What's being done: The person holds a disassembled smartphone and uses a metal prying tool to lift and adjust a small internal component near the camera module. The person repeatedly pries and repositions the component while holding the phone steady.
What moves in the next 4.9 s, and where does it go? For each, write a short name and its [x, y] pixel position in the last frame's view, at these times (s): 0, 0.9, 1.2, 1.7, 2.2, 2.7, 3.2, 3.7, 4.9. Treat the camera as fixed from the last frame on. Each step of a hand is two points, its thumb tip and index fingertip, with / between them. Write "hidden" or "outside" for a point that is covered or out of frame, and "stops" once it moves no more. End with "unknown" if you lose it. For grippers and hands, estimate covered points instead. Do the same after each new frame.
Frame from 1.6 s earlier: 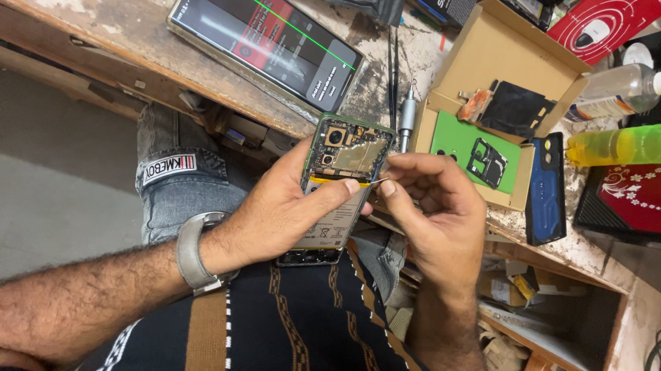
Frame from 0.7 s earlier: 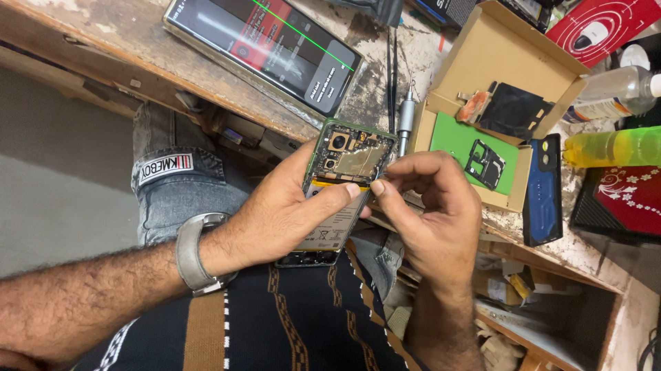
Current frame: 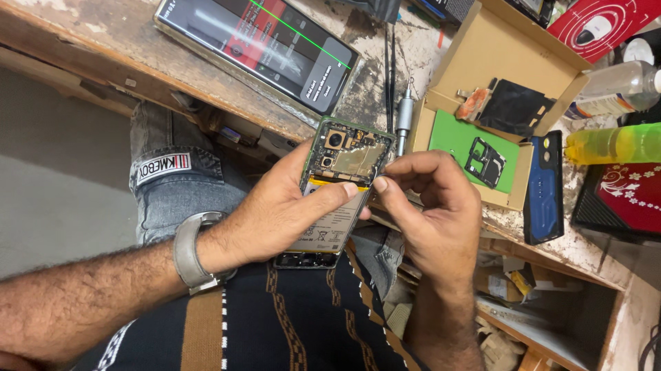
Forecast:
disassembled green-framed smartphone: [334, 193] [337, 197] [337, 198] [349, 196] [355, 196] [355, 197] [371, 195] [374, 194] [350, 203]
left hand: [349, 187]/[363, 159] [349, 195]/[362, 158] [351, 195]/[366, 167] [364, 192]/[377, 166] [371, 191]/[381, 167] [369, 193]/[379, 168] [386, 190]/[397, 158] [389, 193]/[396, 162] [366, 190]/[381, 165]
right hand: [379, 184]/[394, 171] [378, 189]/[388, 175] [380, 192]/[389, 182] [394, 189]/[400, 174] [396, 189]/[406, 175] [399, 191]/[406, 178] [414, 180]/[424, 170] [414, 180]/[426, 173] [438, 196]/[458, 181]

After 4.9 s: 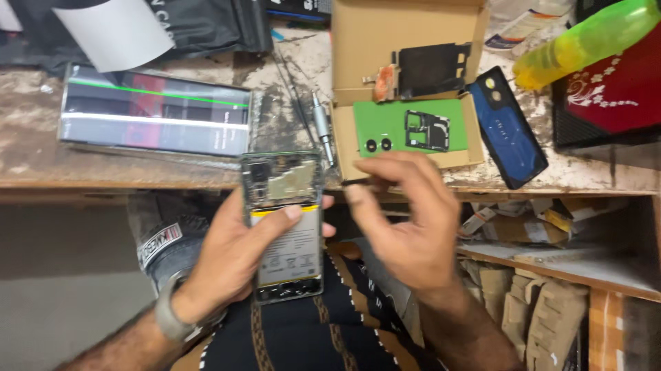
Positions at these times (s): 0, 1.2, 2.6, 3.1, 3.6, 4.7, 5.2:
disassembled green-framed smartphone: [285, 225] [248, 227] [248, 227] [239, 233] [230, 241] [234, 231] [237, 230]
silver precision screwdriver: [321, 124] hidden [357, 321] [357, 139] [328, 131] [318, 203] [314, 205]
left hand: [293, 208]/[306, 176] [251, 214]/[260, 177] [253, 214]/[238, 152] [242, 217]/[254, 183] [238, 227]/[170, 144] [236, 206]/[251, 193] [242, 208]/[252, 194]
right hand: [361, 186]/[371, 166] [319, 112]/[313, 81] [352, 346]/[316, 273] [343, 147]/[354, 119] [313, 140]/[316, 123] [306, 213]/[306, 187] [302, 219]/[302, 199]

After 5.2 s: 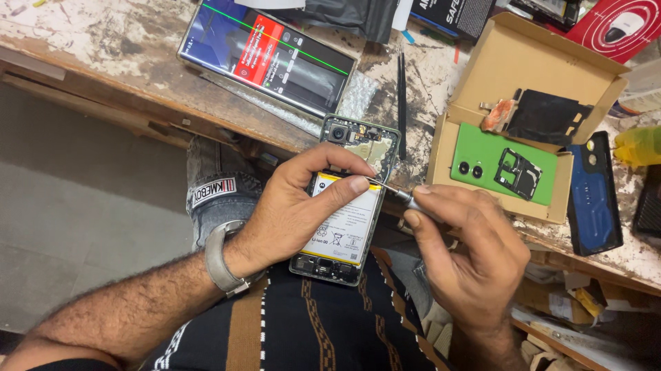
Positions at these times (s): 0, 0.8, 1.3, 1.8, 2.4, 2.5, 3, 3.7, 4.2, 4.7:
disassembled green-framed smartphone: [345, 202] [345, 204] [342, 212] [345, 212] [345, 212] [346, 214] [346, 211] [346, 213] [349, 213] [360, 209]
silver precision screwdriver: [419, 204] [431, 195] [394, 194] [392, 187] [381, 185] [385, 188] [397, 186] [380, 187] hidden hidden
left hand: [359, 184]/[367, 175] [358, 196]/[344, 99] [362, 207]/[344, 101] [362, 210]/[343, 106] [363, 211]/[347, 108] [363, 212]/[347, 111] [359, 211]/[347, 110] [362, 212]/[346, 107] [358, 217]/[345, 121] [365, 200]/[350, 108]
right hand: [411, 213]/[425, 195] [434, 209]/[457, 197] [392, 211]/[399, 192] [391, 204]/[393, 188] [382, 225]/[381, 185] [382, 196]/[390, 163] [386, 198]/[401, 167] [382, 211]/[385, 183] [372, 189]/[382, 164] [429, 151]/[432, 138]

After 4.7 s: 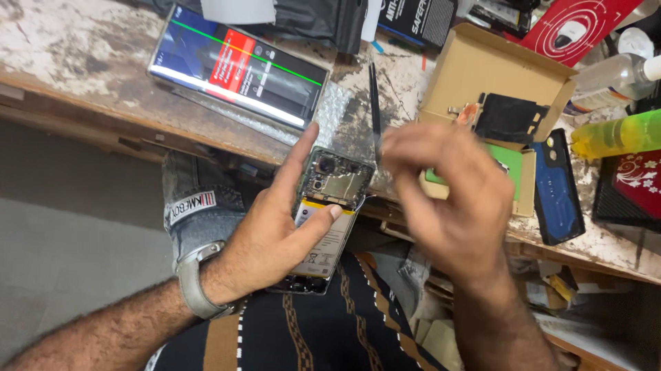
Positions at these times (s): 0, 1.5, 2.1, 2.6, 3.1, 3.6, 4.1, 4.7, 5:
disassembled green-framed smartphone: [325, 220] [326, 205] [323, 204] [322, 206] [325, 210] [326, 210] [327, 215] [333, 209] [338, 212]
left hand: [331, 209]/[307, 121] [333, 203]/[319, 142] [330, 199]/[316, 142] [327, 202]/[314, 142] [330, 210]/[317, 141] [325, 216]/[318, 142] [329, 223]/[322, 145] [330, 221]/[320, 140] [330, 222]/[324, 145]
right hand: [385, 158]/[384, 147] [357, 195]/[377, 143] [354, 190]/[368, 149] [347, 189]/[367, 141] [350, 193]/[372, 148] [339, 195]/[369, 150] [327, 198]/[367, 151] [328, 200]/[375, 146] [336, 203]/[388, 140]

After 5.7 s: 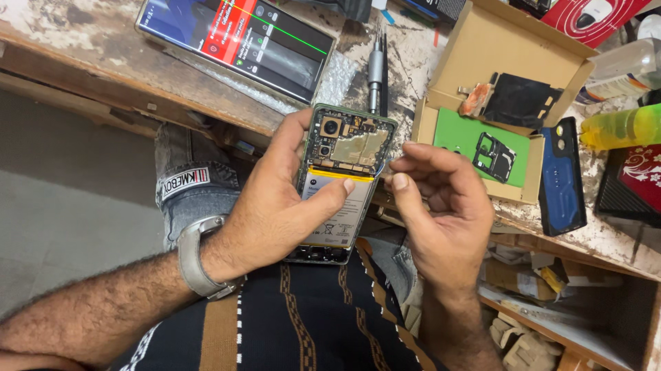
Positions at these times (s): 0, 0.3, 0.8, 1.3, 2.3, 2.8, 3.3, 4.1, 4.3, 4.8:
disassembled green-framed smartphone: [339, 185] [338, 186] [339, 185] [339, 189] [341, 192] [343, 189] [341, 191] [339, 191] [338, 191] [352, 190]
left hand: [347, 183]/[336, 116] [345, 184]/[335, 114] [344, 189]/[335, 116] [341, 191]/[334, 121] [344, 194]/[341, 122] [347, 191]/[339, 120] [344, 194]/[341, 122] [342, 195]/[340, 120] [341, 194]/[341, 122] [355, 202]/[352, 125]
right hand: [399, 179]/[414, 148] [391, 171]/[398, 157] [392, 172]/[396, 161] [384, 174]/[384, 161] [389, 174]/[406, 151] [395, 172]/[401, 165] [390, 171]/[398, 164] [390, 170]/[398, 163] [390, 171]/[397, 163] [399, 178]/[430, 163]

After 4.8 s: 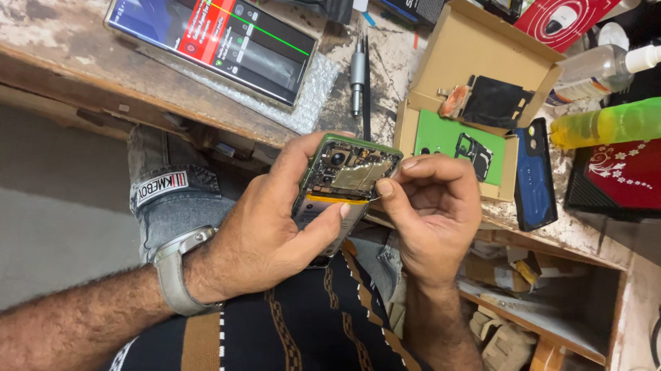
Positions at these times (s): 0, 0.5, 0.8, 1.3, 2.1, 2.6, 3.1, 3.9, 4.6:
disassembled green-framed smartphone: [339, 200] [341, 199] [343, 200] [342, 200] [345, 202] [349, 202] [354, 201] stops
left hand: [342, 212]/[338, 134] [345, 212]/[341, 138] [346, 212]/[340, 135] [345, 213]/[341, 138] [351, 218]/[353, 143] [352, 214]/[354, 142] [360, 213]/[361, 146] [359, 210]/[358, 141] [360, 214]/[361, 146]
right hand: [385, 185]/[415, 170] [385, 183]/[406, 178] [383, 184]/[401, 178] [384, 184]/[396, 177] [393, 186]/[427, 166] [399, 184]/[426, 167] [403, 184]/[430, 164] [401, 183]/[425, 162] [398, 188]/[427, 166]

